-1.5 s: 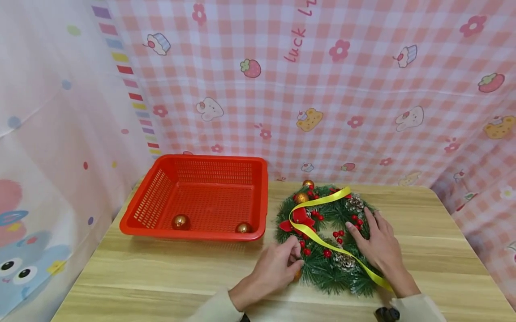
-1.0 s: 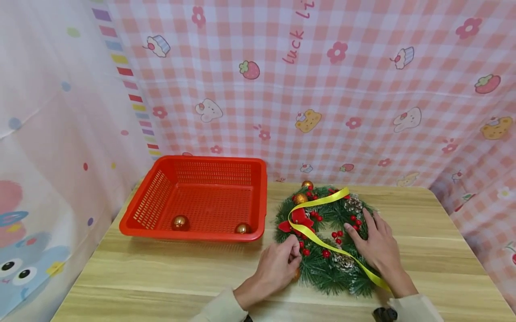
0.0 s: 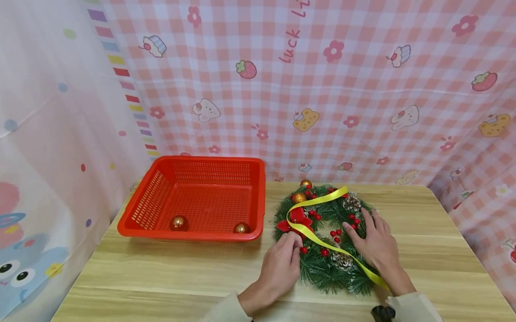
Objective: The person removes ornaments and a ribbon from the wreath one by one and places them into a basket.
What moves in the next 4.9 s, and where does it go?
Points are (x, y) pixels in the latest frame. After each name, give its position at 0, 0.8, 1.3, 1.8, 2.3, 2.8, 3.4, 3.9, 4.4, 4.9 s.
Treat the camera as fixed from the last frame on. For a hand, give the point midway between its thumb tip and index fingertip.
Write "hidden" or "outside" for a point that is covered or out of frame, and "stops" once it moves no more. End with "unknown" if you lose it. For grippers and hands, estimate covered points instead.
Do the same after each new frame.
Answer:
small gold ball ornament: hidden hidden (299, 254) (287, 246) (264, 230) (243, 215) (218, 206) (217, 206) (215, 214) (214, 222)
left hand: (298, 244) (308, 242) (309, 243) (299, 234) (280, 216) (256, 203) (230, 195) (229, 197) (236, 197) (261, 207)

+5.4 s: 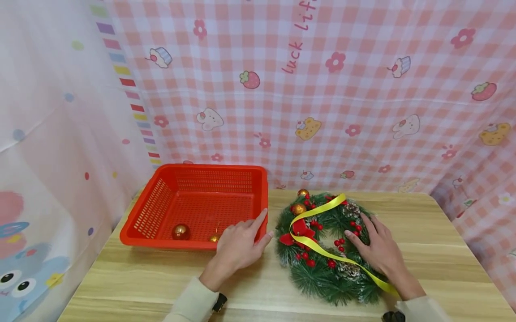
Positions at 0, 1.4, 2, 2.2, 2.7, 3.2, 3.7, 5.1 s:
glittery gold ball ornament: (298, 210) (295, 212) (291, 221) (291, 226) (295, 238) (295, 238) (295, 238) (302, 252)
satin gold ball ornament: (303, 194) (296, 195) (286, 202) (282, 208) (275, 219) (275, 218) (275, 218) (272, 236)
right hand: (349, 220) (345, 229) (340, 228) (341, 226) (341, 223) (353, 225) (351, 224) (345, 218)

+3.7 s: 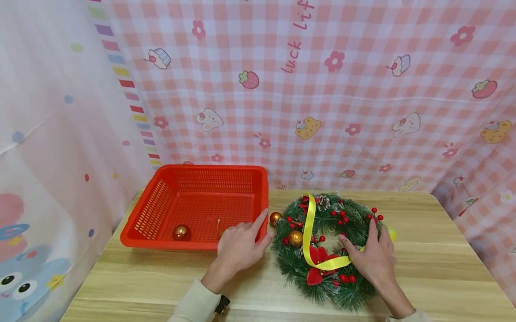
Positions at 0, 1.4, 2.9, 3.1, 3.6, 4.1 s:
glittery gold ball ornament: (295, 238) (303, 252) (298, 248) (297, 248) (303, 252) (302, 251)
satin gold ball ornament: (276, 218) (273, 236) stops
left hand: (269, 218) (268, 218) (301, 242) (301, 242) (309, 248) (309, 245)

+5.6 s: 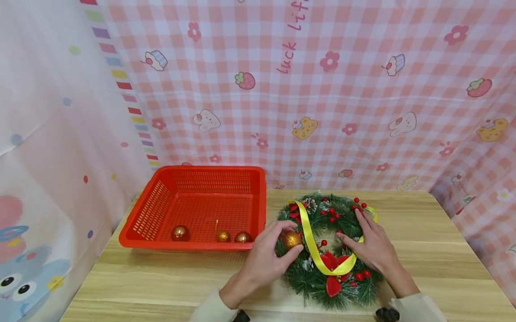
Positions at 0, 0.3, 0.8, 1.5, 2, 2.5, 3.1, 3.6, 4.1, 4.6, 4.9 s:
glittery gold ball ornament: (292, 240) (284, 234) (256, 219) (236, 214) (232, 214) (232, 214) (229, 200) stops
satin gold ball ornament: (270, 236) (270, 236) (270, 236) (270, 236) (270, 236) (270, 236) (270, 236) (270, 236) (270, 242) (274, 257) (274, 257)
left hand: (297, 234) (289, 228) (263, 213) (242, 207) (238, 207) (238, 206) (240, 206) (260, 210) (266, 216) stops

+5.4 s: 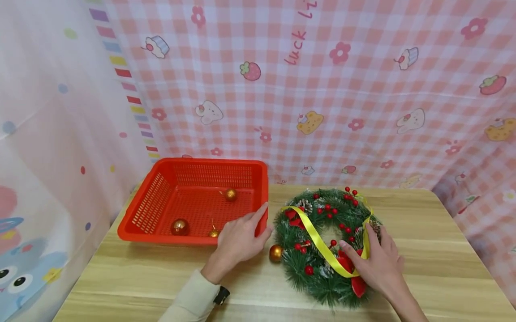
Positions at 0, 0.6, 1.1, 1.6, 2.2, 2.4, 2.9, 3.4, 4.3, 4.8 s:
left hand: (269, 212) (269, 212) (270, 212) (272, 214) (295, 241) (293, 243) (286, 245) (287, 244) (293, 239) (295, 236)

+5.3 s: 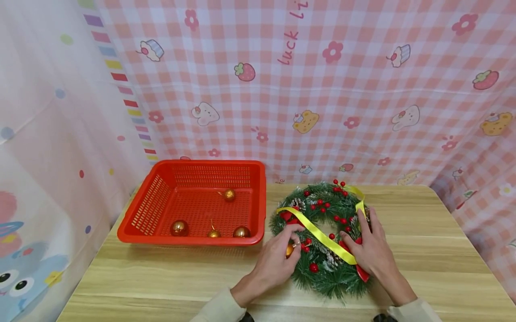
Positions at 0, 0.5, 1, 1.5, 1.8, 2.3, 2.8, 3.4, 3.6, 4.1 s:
satin gold ball ornament: (288, 250) (295, 256) (282, 243) (251, 222) (230, 212) (225, 212) (225, 211) (228, 215) (229, 216) (231, 218)
left hand: (299, 234) (308, 240) (296, 227) (265, 205) (245, 196) (238, 196) (238, 197) (236, 196) (239, 195) (300, 213)

